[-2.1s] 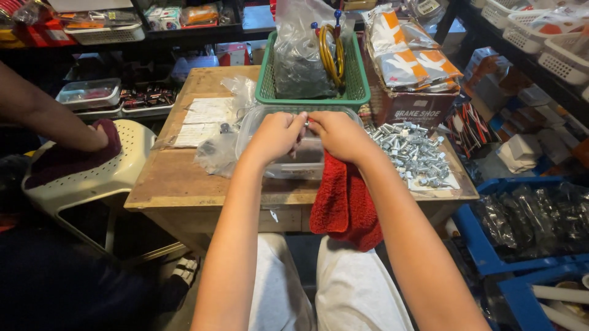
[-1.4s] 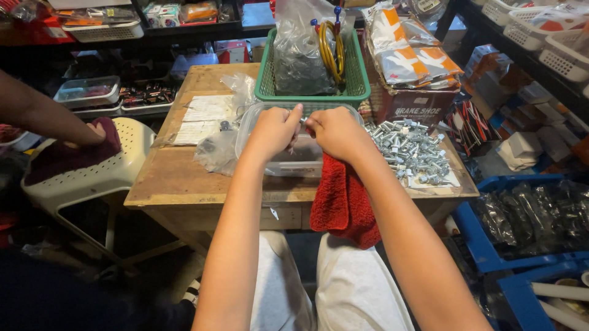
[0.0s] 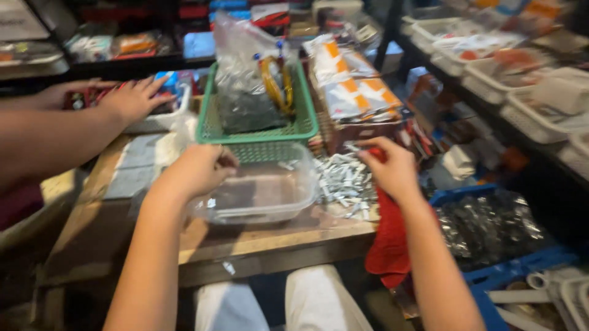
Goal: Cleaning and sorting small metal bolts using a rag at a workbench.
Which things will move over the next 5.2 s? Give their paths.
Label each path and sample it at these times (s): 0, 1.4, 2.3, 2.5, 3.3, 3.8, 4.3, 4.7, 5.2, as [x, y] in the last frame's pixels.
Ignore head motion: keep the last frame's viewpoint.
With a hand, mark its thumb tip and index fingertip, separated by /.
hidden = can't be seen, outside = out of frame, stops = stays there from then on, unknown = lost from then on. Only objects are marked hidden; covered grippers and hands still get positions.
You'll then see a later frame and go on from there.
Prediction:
red rag: [390, 234] [404, 206] [292, 246] [297, 250] [294, 241] [291, 240] stops
small silver bolt: hidden hidden [236, 161] [238, 162] [244, 167] stops
left hand: [234, 171]/[237, 165] [210, 182]/[217, 181] [241, 170]/[243, 157] [246, 168]/[248, 162] [245, 177]/[246, 165] [245, 166]/[247, 182] [242, 166]/[248, 177] [242, 163]/[244, 184] [240, 157]/[240, 181]
right hand: [363, 152]/[361, 142] [443, 156]/[440, 159] [254, 161]/[253, 155] [253, 164]/[249, 161] [254, 162]/[254, 158] [255, 160]/[255, 157] [256, 162]/[260, 161] [255, 160]/[259, 160] [247, 156]/[247, 153]

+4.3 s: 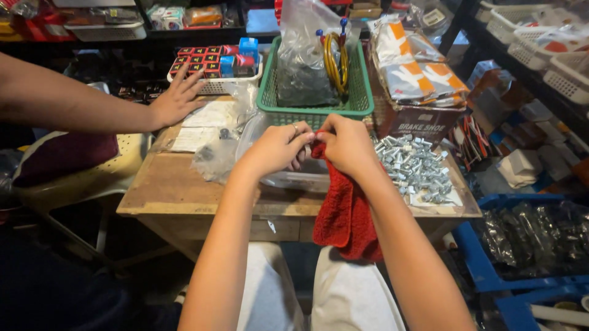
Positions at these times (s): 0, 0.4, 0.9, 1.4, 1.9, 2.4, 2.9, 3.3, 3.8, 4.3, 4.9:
red rag: [344, 213] [344, 212] [343, 210] [347, 210] [347, 206] [343, 200] [341, 200] [343, 202] [345, 205] [346, 208] [345, 200]
small silver bolt: [313, 135] [311, 136] [310, 135] [309, 134] [308, 128] [303, 128] [294, 127] [303, 130] [301, 133] [306, 130] [313, 127]
left hand: [309, 134]/[313, 145] [309, 132]/[308, 152] [306, 127]/[303, 150] [311, 129]/[305, 152] [308, 132]/[307, 122] [298, 128]/[302, 111] [292, 125]/[291, 100] [294, 129]/[300, 99] [298, 126]/[296, 109] [306, 127]/[302, 138] [307, 129]/[309, 141]
right hand: [319, 133]/[322, 134] [318, 132]/[321, 132] [313, 127]/[313, 124] [315, 131]/[311, 132] [314, 131]/[306, 130] [323, 119]/[322, 115] [325, 117]/[324, 112] [314, 131]/[318, 121] [312, 129]/[310, 123] [311, 131]/[311, 125] [331, 111]/[329, 110]

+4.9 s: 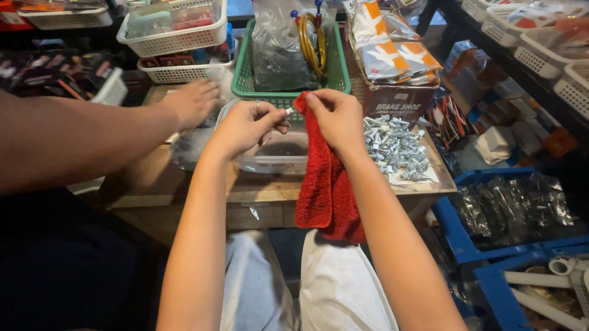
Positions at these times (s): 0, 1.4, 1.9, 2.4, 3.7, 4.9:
red rag: [326, 184] [324, 189] [324, 191] [326, 195] [436, 208] [448, 191]
small silver bolt: [289, 111] [286, 116] [284, 116] [284, 128] [442, 123] hidden
left hand: [283, 114]/[286, 126] [283, 123]/[281, 133] [283, 123]/[284, 129] [286, 133]/[278, 131] [295, 126]/[291, 124] [254, 150]/[265, 152]
right hand: [307, 94]/[305, 94] [293, 110]/[296, 107] [293, 110]/[291, 105] [290, 119]/[291, 118] [452, 128]/[456, 126] [507, 157]/[497, 150]

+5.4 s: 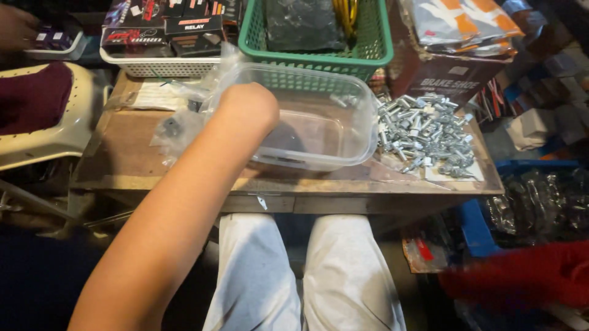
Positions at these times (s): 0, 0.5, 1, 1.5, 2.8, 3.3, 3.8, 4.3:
red rag: [463, 192] [423, 191] [378, 190] [382, 193] [374, 205] [356, 197] [360, 185] [365, 193]
small silver bolt: hidden [340, 94] [337, 81] [343, 90] [324, 110] [313, 112] [315, 96] [327, 100]
left hand: [263, 115]/[260, 118] [332, 107]/[345, 76] [333, 90]/[342, 73] [338, 101]/[344, 82] [321, 102]/[314, 125] [307, 87]/[305, 133] [306, 82]/[307, 126] [319, 95]/[316, 118]

